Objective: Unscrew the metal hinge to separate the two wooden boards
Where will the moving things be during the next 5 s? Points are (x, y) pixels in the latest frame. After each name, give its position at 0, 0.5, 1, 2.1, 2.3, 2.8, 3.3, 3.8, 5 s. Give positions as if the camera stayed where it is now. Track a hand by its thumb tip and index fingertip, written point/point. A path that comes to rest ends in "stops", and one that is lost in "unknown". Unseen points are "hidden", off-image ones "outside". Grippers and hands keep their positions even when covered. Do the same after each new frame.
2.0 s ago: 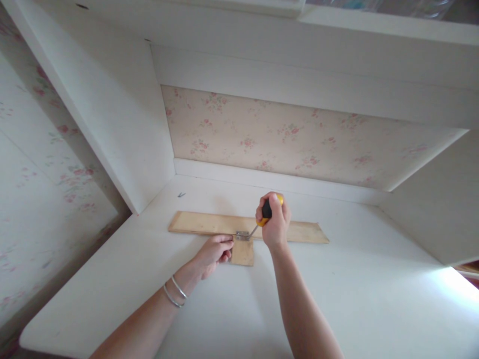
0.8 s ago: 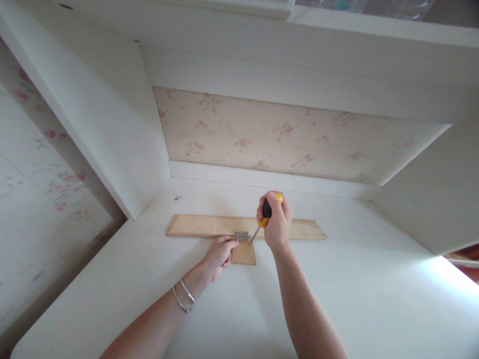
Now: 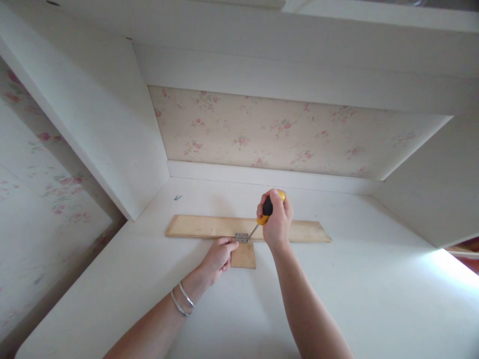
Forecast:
yellow and black screwdriver: (264, 215) (251, 211) (252, 210) (254, 207) (258, 208) (260, 208) (257, 209) (255, 206) (257, 204)
right hand: (273, 192)/(267, 201) (245, 200)/(265, 175) (246, 203)/(259, 177) (251, 202)/(255, 181) (254, 204)/(255, 184) (256, 205)/(262, 182) (252, 205)/(264, 183) (250, 203)/(260, 186) (254, 202)/(260, 180)

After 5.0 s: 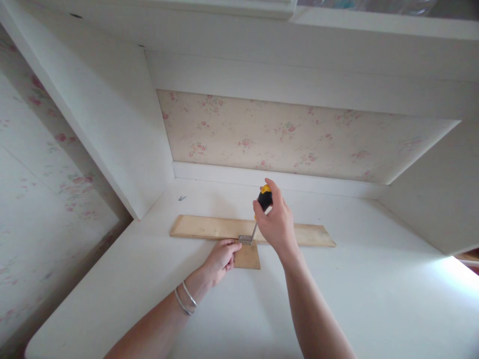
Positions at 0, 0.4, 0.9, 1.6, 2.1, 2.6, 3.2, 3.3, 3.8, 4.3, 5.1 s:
right hand: (259, 203)/(265, 181) (259, 204)/(266, 178) (263, 208)/(263, 180) (256, 206)/(267, 187) (251, 207)/(263, 198) (254, 206)/(262, 197) (252, 207)/(265, 186) (253, 206)/(265, 187) (251, 206)/(263, 187) (256, 207)/(270, 181) (251, 206)/(266, 182)

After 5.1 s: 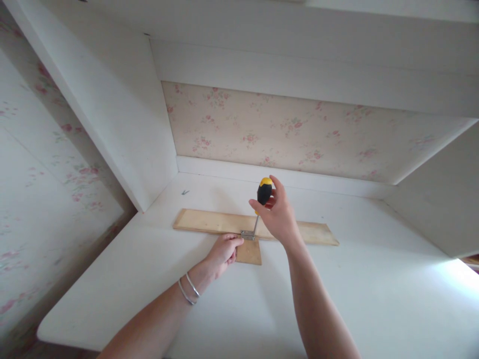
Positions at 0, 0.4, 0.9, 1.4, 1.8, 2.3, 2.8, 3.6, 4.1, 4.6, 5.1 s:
right hand: (255, 201)/(270, 177) (260, 199)/(272, 180) (262, 199)/(275, 174) (261, 202)/(264, 193) (255, 204)/(258, 194) (254, 200)/(257, 191) (251, 199)/(255, 193) (251, 204)/(253, 193) (259, 206)/(252, 192) (249, 199)/(255, 190) (254, 203)/(248, 188)

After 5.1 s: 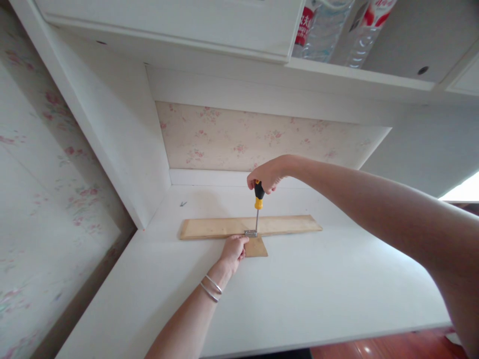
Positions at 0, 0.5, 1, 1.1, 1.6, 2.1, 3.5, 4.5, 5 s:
right hand: (262, 202)/(252, 191) (256, 199)/(260, 194) (259, 201)/(253, 192) (255, 198)/(256, 193) (259, 202)/(254, 194) (258, 201)/(255, 193) (260, 202)/(256, 193) (257, 199)/(257, 193) (275, 187)/(261, 188)

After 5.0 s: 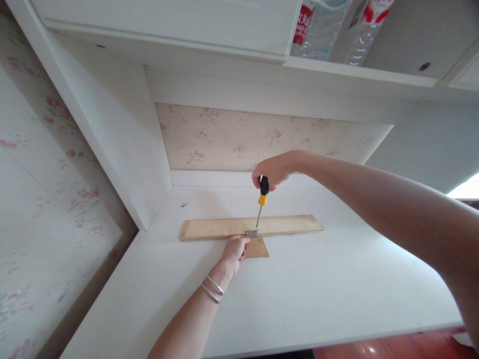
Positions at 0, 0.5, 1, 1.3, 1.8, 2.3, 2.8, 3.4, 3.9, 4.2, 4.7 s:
yellow and black screwdriver: (263, 197) (287, 205) (304, 237) (305, 235) (306, 237) (306, 239) (306, 240) (305, 240) (305, 241) (303, 240) (301, 240)
left hand: (250, 240)/(247, 243) (253, 240)/(251, 246) (251, 239)/(248, 240) (261, 237)/(266, 237) (260, 235)/(262, 239) (266, 229)/(262, 234) (262, 235)/(263, 237) (260, 233)/(264, 232) (218, 211)/(217, 211) (186, 207)/(185, 207) (183, 205)/(183, 205)
right hand: (275, 188)/(262, 188) (297, 204)/(291, 199) (318, 240)/(314, 234) (318, 239)/(314, 235) (320, 242)/(315, 237) (320, 241)/(314, 238) (319, 242)/(314, 238) (320, 241)/(314, 239) (318, 240)/(313, 239) stops

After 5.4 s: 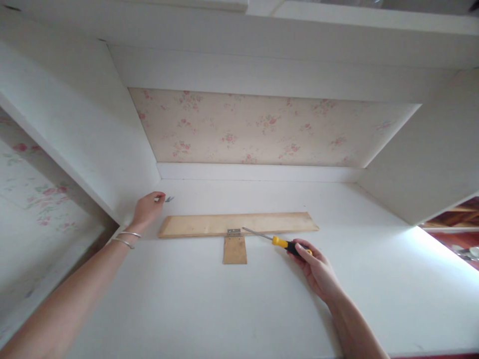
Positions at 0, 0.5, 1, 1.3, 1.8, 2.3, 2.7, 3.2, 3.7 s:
yellow and black screwdriver: (284, 243) (284, 236) (238, 205) (228, 205) (219, 203) (214, 201) (216, 205) stops
left hand: (166, 197)/(166, 197) (215, 238)/(219, 234) (222, 235)/(227, 234) (222, 235)/(225, 234) stops
right hand: (298, 247)/(296, 241) (298, 223)/(293, 226) (246, 176)/(243, 188) (230, 179)/(231, 191) (214, 181)/(219, 194) (205, 178)/(211, 189) (211, 186)/(209, 189) (217, 194)/(225, 194) (219, 207)/(219, 201)

